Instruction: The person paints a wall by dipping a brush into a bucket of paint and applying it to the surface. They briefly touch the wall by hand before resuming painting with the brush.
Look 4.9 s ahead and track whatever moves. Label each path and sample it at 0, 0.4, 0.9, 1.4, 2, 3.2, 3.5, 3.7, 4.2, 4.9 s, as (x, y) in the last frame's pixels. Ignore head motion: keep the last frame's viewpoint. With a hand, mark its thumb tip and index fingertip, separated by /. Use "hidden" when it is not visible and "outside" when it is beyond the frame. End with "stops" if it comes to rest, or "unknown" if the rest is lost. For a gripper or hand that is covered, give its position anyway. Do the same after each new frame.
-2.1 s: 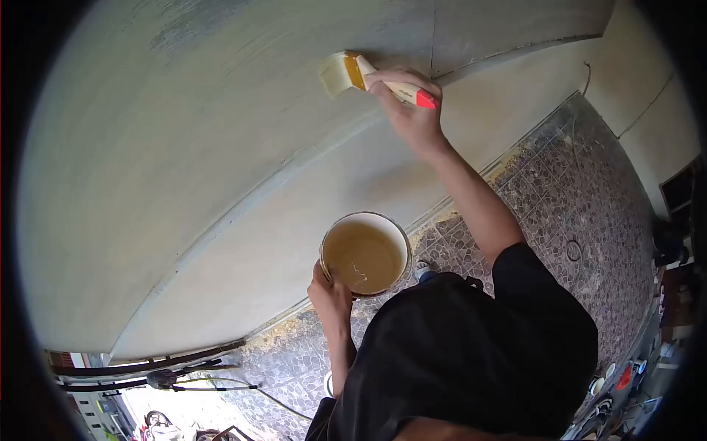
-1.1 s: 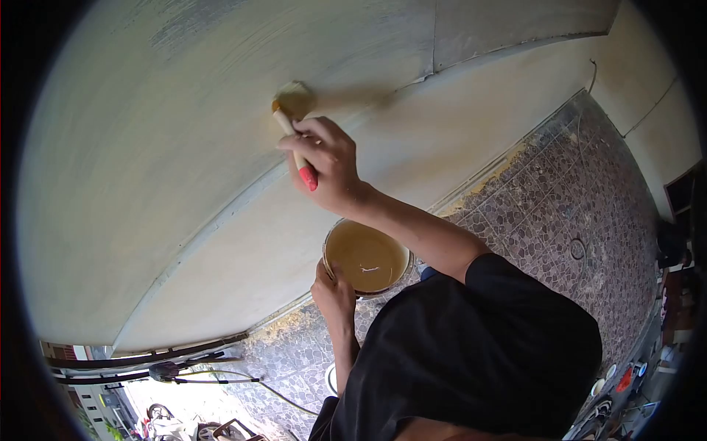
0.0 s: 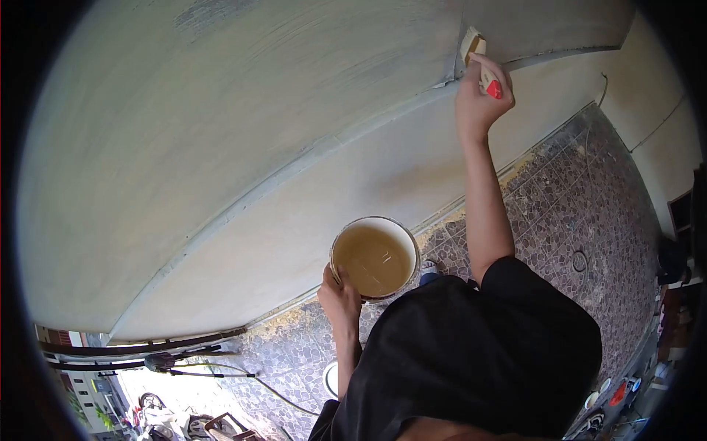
wooden paintbrush with red tip: (482, 64) (331, 121) (347, 98) (456, 65) (390, 69) (362, 145) (480, 123) (512, 115) (472, 76) (471, 80)
small open paint bucket: (374, 258) (374, 256) (369, 268) (358, 276) (348, 283) (378, 250) (404, 228) (418, 216) (435, 202) (433, 207)
left hand: (340, 267)/(342, 268) (340, 265)/(341, 264) (337, 279)/(337, 279) (326, 290)/(327, 287) (317, 298)/(315, 292) (346, 258)/(343, 258) (375, 234)/(371, 235) (390, 222)/(386, 222) (408, 205)/(402, 204) (404, 210)/(398, 208)
right hand: (474, 61)/(473, 53) (335, 130)/(330, 128) (341, 119)/(337, 108) (450, 67)/(448, 59) (387, 71)/(385, 63) (362, 156)/(365, 139) (480, 137)/(482, 120) (510, 122)/(513, 112) (475, 85)/(477, 75) (474, 88)/(475, 81)

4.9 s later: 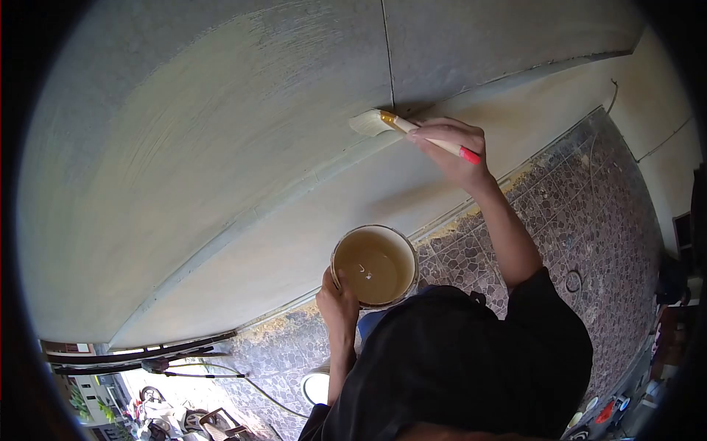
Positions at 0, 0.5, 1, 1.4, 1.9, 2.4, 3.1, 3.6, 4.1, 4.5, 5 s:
wooden paintbrush with red tip: (410, 129) (493, 161) (397, 282) (386, 299) (394, 332) (391, 360) (399, 354) (401, 332) (414, 309) (420, 304) (425, 296)
small open paint bucket: (374, 267) (377, 268) (385, 286) (386, 320) (391, 347) (386, 354) (388, 353) (389, 330) (404, 312) stops
left hand: (340, 272)/(337, 266) (343, 272)/(340, 265) (349, 290)/(343, 277) (352, 330)/(340, 310) (360, 358)/(343, 340) (359, 367)/(346, 351) (363, 363)/(355, 356) (360, 343)/(354, 336) (376, 321)/(370, 315) (382, 316)/(376, 310) (374, 316)/(369, 309)
right hand: (415, 140)/(415, 131) (506, 153)/(508, 150) (394, 286)/(395, 277) (390, 297)/(395, 295) (397, 336)/(393, 331) (395, 362)/(389, 357) (394, 357)/(398, 349) (394, 338)/(402, 328) (405, 312)/(414, 307) (411, 306)/(420, 301) (417, 296)/(431, 289)

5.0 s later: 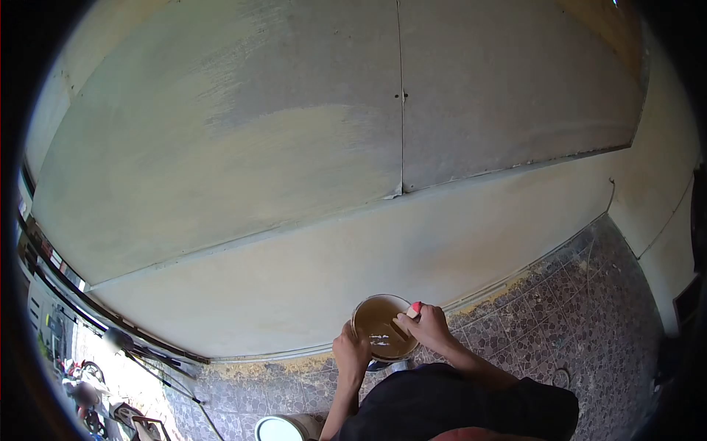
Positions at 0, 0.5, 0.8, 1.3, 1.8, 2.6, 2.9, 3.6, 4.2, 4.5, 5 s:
wooden paintbrush with red tip: (404, 321) (401, 324) (387, 330) (392, 338) (395, 343) (390, 338) (390, 332) (389, 329) (387, 332) (392, 332) (387, 329)
small open paint bucket: (387, 327) (380, 324) (379, 327) (379, 326) (384, 325) (371, 323) (372, 316) (374, 312) (371, 316) (376, 316) (369, 314)
left hand: (360, 326)/(357, 324) (356, 324)/(351, 317) (356, 328)/(351, 318) (355, 331)/(349, 316) (355, 329)/(350, 315) (345, 328)/(341, 324) (345, 320)/(340, 315) (349, 314)/(343, 307) (346, 318)/(340, 310) (350, 319)/(344, 311) (345, 317)/(338, 312)
right hand: (398, 317)/(410, 318) (398, 320)/(405, 317) (383, 329)/(392, 325) (391, 340)/(404, 335) (426, 171)/(430, 173) outside outside outside (445, 15)/outside outside outside

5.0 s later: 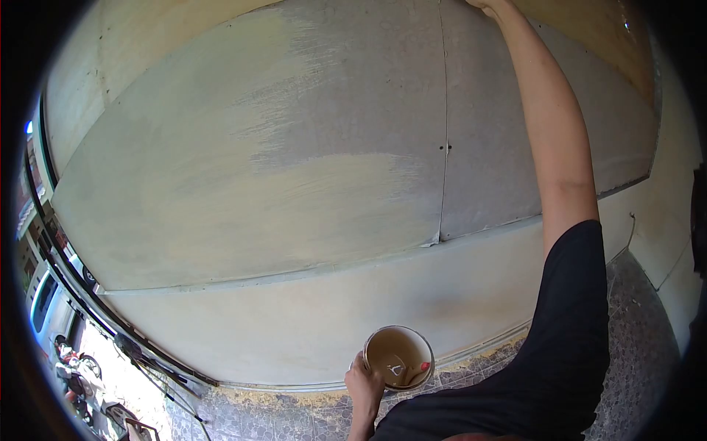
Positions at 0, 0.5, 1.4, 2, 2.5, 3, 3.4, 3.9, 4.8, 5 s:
wooden paintbrush with red tip: (414, 372) (422, 376) (419, 375) (426, 379) (427, 383) (428, 385) (426, 388) (430, 388) (421, 392) (422, 391)
small open paint bucket: (398, 357) (407, 361) (405, 359) (413, 362) (413, 367) (413, 369) (412, 373) (416, 373) (407, 378) (406, 377)
left hand: (375, 359)/(368, 354) (381, 364)/(377, 358) (378, 362)/(374, 355) (386, 362)/(384, 356) (387, 367)/(382, 359) (388, 371)/(383, 365) (388, 374)/(383, 365) (393, 372)/(387, 364) (382, 378)/(377, 371) (380, 379)/(377, 376)
right hand: outside outside outside outside (387, 24)/outside (370, 66)/(378, 19) (513, 84)/(535, 91) (437, 90)/(467, 66) (427, 186)/(426, 149) (486, 153)/(507, 136)

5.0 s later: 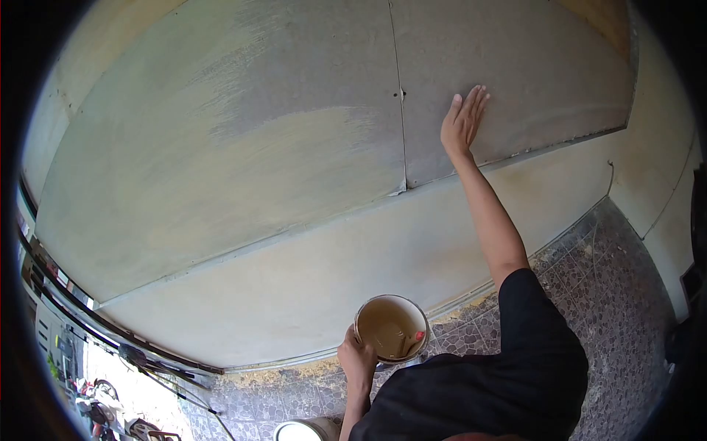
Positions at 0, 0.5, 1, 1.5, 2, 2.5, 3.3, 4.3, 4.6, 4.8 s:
wooden paintbrush with red tip: (409, 342) (415, 343) (415, 346) (403, 346) (394, 353) (385, 368) (379, 353) (363, 341) (346, 336) (341, 373)
small open paint bucket: (391, 330) (399, 329) (401, 331) (387, 330) (377, 339) (365, 361) (372, 355) (357, 338) (346, 352) (334, 372)
left hand: (365, 334)/(362, 331) (373, 330)/(369, 326) (375, 332)/(371, 326) (362, 331)/(358, 325) (351, 341)/(344, 331) (346, 368)/(333, 353) (348, 358)/(342, 349) (339, 354)/(326, 345) (326, 366)/(315, 356) (315, 380)/(307, 371)
right hand: (442, 97)/(464, 79) (406, 118)/(429, 93) (354, 192)/(343, 169) (452, 284)/(452, 280) (410, 333)/(416, 332) (395, 360)/(396, 360) (377, 356)/(386, 352) (363, 341)/(370, 339) (342, 338)/(358, 340) (335, 373)/(349, 373)

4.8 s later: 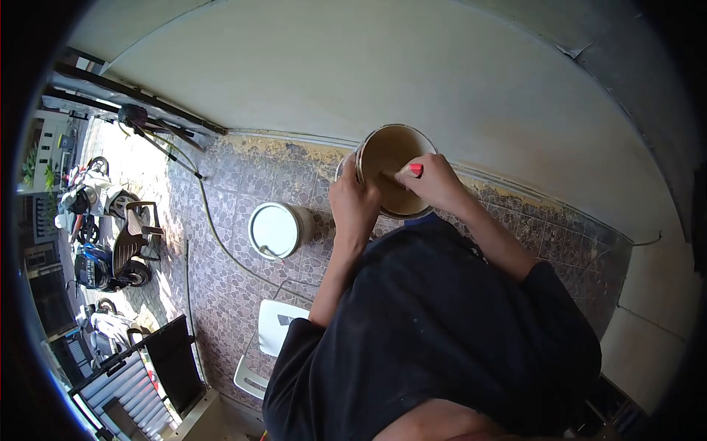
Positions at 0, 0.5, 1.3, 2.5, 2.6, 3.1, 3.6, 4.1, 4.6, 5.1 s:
wooden paintbrush with red tip: (400, 176) (379, 199) (420, 194) (442, 192) (445, 193) (453, 197) (464, 197) (456, 197) (567, 71) hidden
small open paint bucket: (397, 171) (380, 192) (425, 180) (443, 186) (444, 189) (443, 189) (432, 193) (420, 199) (436, 153) (456, 98)
left hand: (368, 170)/(361, 153) (351, 188)/(346, 170) (394, 178)/(389, 154) (416, 178)/(414, 155) (418, 179)/(415, 157) (415, 180)/(413, 158) (404, 185)/(398, 166) (390, 190)/(385, 173) (401, 136)/(398, 132) (422, 84)/(417, 80)
right hand: (395, 173)/(408, 181) (378, 204)/(382, 203) (422, 191)/(424, 190) (441, 200)/(443, 194) (445, 197)/(448, 190) (452, 195)/(455, 196) (491, 184)/(479, 196) (461, 194)/(463, 185) (577, 70)/(571, 60) unknown

